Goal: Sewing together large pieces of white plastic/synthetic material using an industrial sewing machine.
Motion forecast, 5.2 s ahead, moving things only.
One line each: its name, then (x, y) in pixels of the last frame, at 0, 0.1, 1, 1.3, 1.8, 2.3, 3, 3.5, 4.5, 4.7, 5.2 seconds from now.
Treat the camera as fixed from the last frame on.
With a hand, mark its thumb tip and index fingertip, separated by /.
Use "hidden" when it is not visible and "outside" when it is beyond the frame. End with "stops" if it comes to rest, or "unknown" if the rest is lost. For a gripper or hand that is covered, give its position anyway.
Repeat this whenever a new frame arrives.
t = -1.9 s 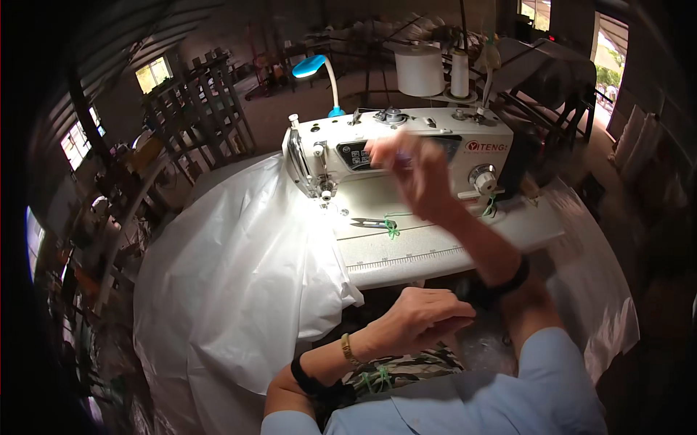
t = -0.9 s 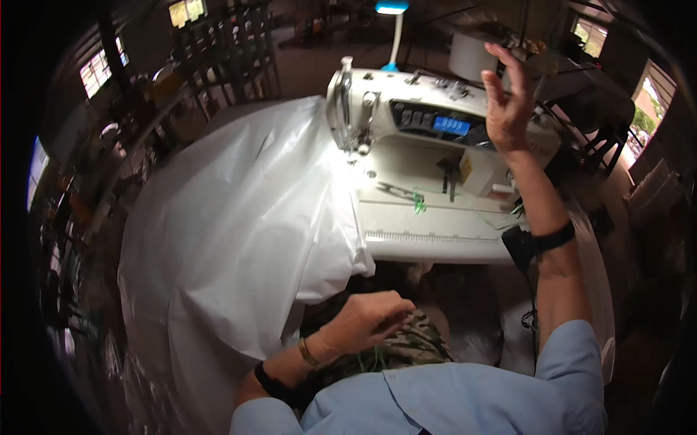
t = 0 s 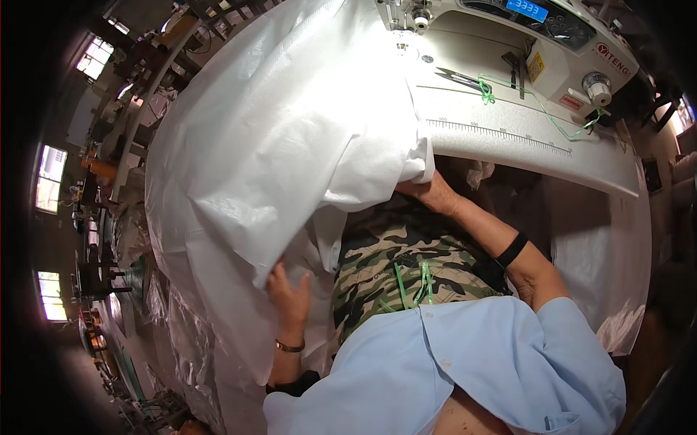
large white woven plastic sheet: (289, 136) (288, 130) (297, 162) (292, 169) (282, 182) (268, 187) (274, 197) (274, 187) (276, 147) (270, 151) (269, 140)
left hand: (306, 277)/(282, 258) (277, 261)/(246, 246) (330, 231)/(331, 218) (415, 230)/(403, 224) (400, 215)/(395, 215) (384, 227)/(382, 228) (381, 231)/(387, 205) (392, 216)/(388, 185) (392, 204)/(385, 203) (392, 202)/(382, 206) (398, 201)/(389, 204)
right hand: (395, 186)/(392, 173) (391, 206)/(386, 188) (410, 249)/(393, 225) (408, 258)/(402, 252) (393, 264)/(385, 240) (384, 268)/(376, 248) (401, 154)/(401, 149) (397, 150)/(399, 147) (347, 205)/(344, 191) (380, 219)/(374, 212) (393, 109)/(397, 90)

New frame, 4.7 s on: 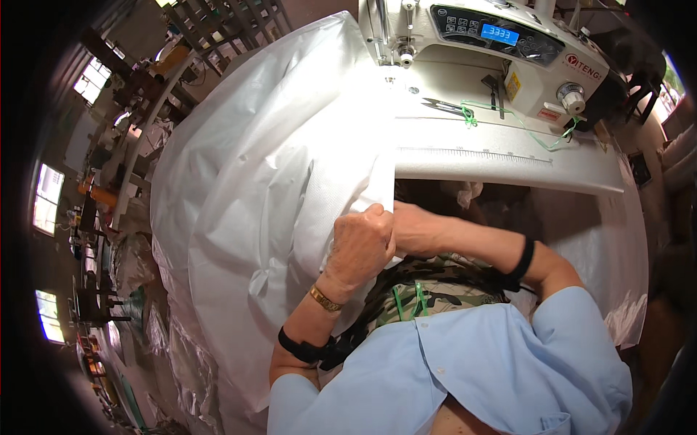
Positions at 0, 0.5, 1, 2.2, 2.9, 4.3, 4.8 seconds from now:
large white woven plastic sheet: (274, 185) (273, 175) (277, 160) (278, 141) (281, 177) (288, 236) (290, 241)
left hand: (390, 227)/(381, 231) (395, 226)/(386, 229) (387, 228)/(385, 227) (389, 113)/(385, 103) (367, 253)/(363, 253) (386, 297)/(385, 290) (380, 293)/(380, 287)
right hand: (379, 243)/(373, 237) (384, 140)/(386, 122) (378, 145)/(385, 120) (395, 113)/(388, 100) (407, 212)/(420, 193) (404, 301)/(409, 299) (393, 305)/(404, 300)

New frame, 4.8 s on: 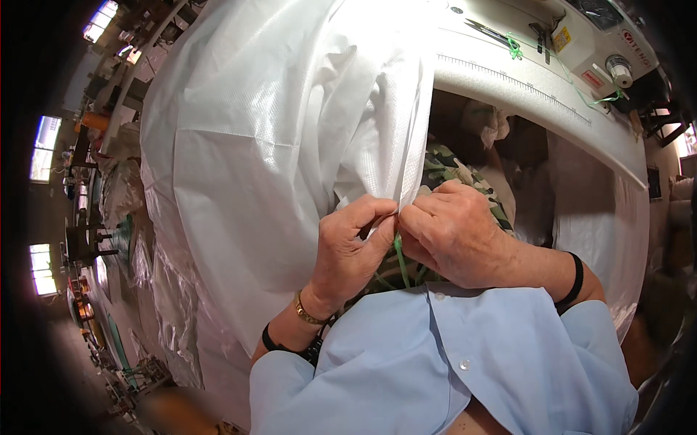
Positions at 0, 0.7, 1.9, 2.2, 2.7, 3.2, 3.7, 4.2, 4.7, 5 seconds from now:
large white woven plastic sheet: (289, 136) (281, 136) (287, 153) (285, 164) (289, 167) (287, 172) (286, 176) (292, 173) (288, 168) (285, 166)
left hand: (392, 218)/(393, 210) (374, 187)/(379, 195) (351, 200)/(354, 187) (400, 256)/(398, 231) (346, 194)/(377, 185) (356, 199)/(369, 186) (360, 204)/(374, 196) (394, 248)/(406, 239) (365, 209)/(365, 203) (379, 212)/(380, 203)
right hand: (405, 236)/(422, 231) (398, 225)/(407, 222) (379, 175)/(375, 169) (378, 185)/(374, 180) (383, 198)/(383, 191) (381, 197)/(378, 191) (375, 196)/(368, 188) (389, 196)/(387, 194) (389, 196)/(384, 189) (408, 101)/(403, 94)

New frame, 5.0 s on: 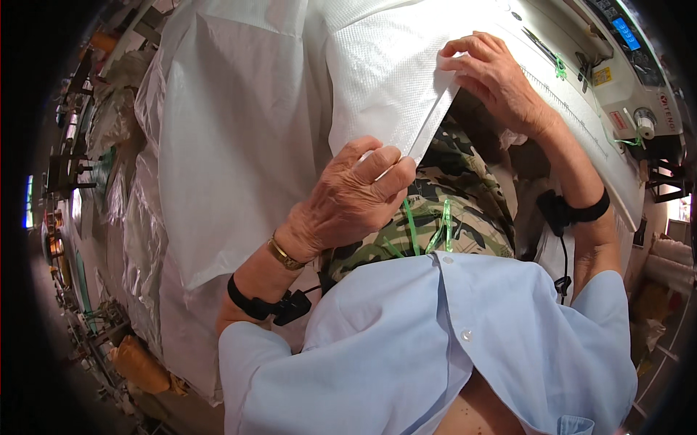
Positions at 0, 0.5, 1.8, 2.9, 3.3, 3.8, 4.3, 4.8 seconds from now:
large white woven plastic sheet: (305, 109) (306, 110) outside outside outside outside outside outside
left hand: (398, 184)/(404, 173) (402, 178)/(397, 179) (429, 133)/(429, 137) (477, 28)/(482, 31) (477, 29)/(474, 30) (477, 15)/(471, 17) (463, 37)/(473, 35) (470, 23)/(474, 22)
right hand: (454, 79)/(451, 70) (454, 73)/(460, 70) (466, 39)/(487, 20) (484, 21)/(483, 12) (485, 23)/(481, 13) (481, 20)/(478, 14) (491, 21)/(482, 18) (489, 20)/(485, 17)

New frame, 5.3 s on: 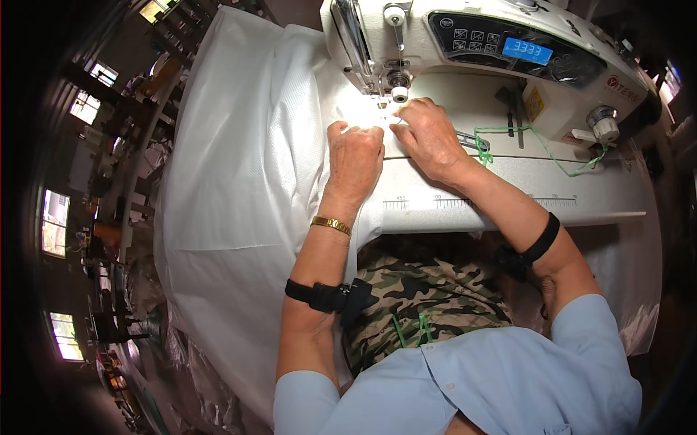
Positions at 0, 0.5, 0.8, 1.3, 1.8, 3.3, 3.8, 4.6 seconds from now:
large white woven plastic sheet: (251, 190) (248, 187) (249, 189) (250, 196) (252, 189) (240, 203) (237, 195) (232, 216)
metal thread snips with green string: (469, 140) (469, 140) (469, 140) (469, 140) (469, 140) (439, 129) (435, 146) (377, 141)
left hand: (378, 141)/(378, 139) (376, 139)/(376, 139) (377, 140)/(376, 139) (374, 152)/(374, 155) (370, 149)/(371, 150) (367, 117)/(364, 115) (339, 130)/(336, 128) (349, 142)/(345, 138)
right hand: (394, 129)/(396, 122) (401, 97)/(405, 105) (399, 95)/(404, 104) (401, 93)/(406, 102) (391, 106)/(397, 111) (434, 140)/(443, 125) (439, 153)/(443, 148) (381, 144)/(393, 142)

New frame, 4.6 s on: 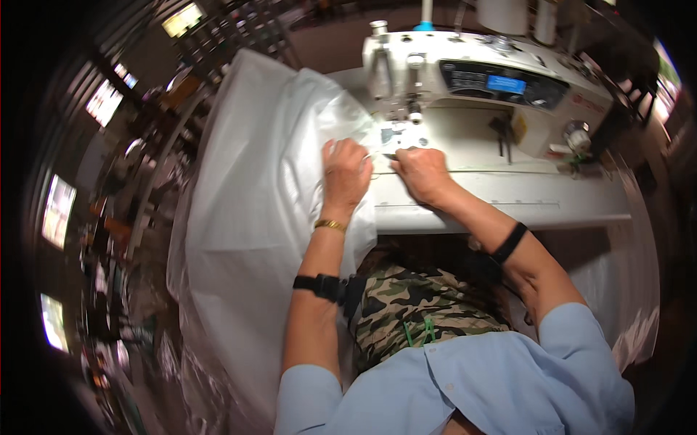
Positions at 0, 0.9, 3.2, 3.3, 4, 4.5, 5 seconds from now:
large white woven plastic sheet: (261, 212) (267, 266) hidden hidden hidden hidden hidden
metal thread snips with green string: (394, 158) hidden (443, 168) stops
large white woven plastic sheet: hidden hidden (243, 274) (245, 273) (255, 280) (286, 315) (324, 302)
left hand: (370, 160)/(367, 156) (238, 384)/(230, 388) (278, 291)/(270, 290) (278, 292)/(272, 291) (226, 292)/(229, 293) (362, 367)/(361, 369) (350, 320)/(350, 310)
right hand: (396, 164)/(406, 163) (320, 104)/(334, 85) (313, 205)/(304, 199) (313, 205)/(304, 199) (307, 207)/(304, 200) (328, 278)/(342, 273) (366, 343)/(377, 344)

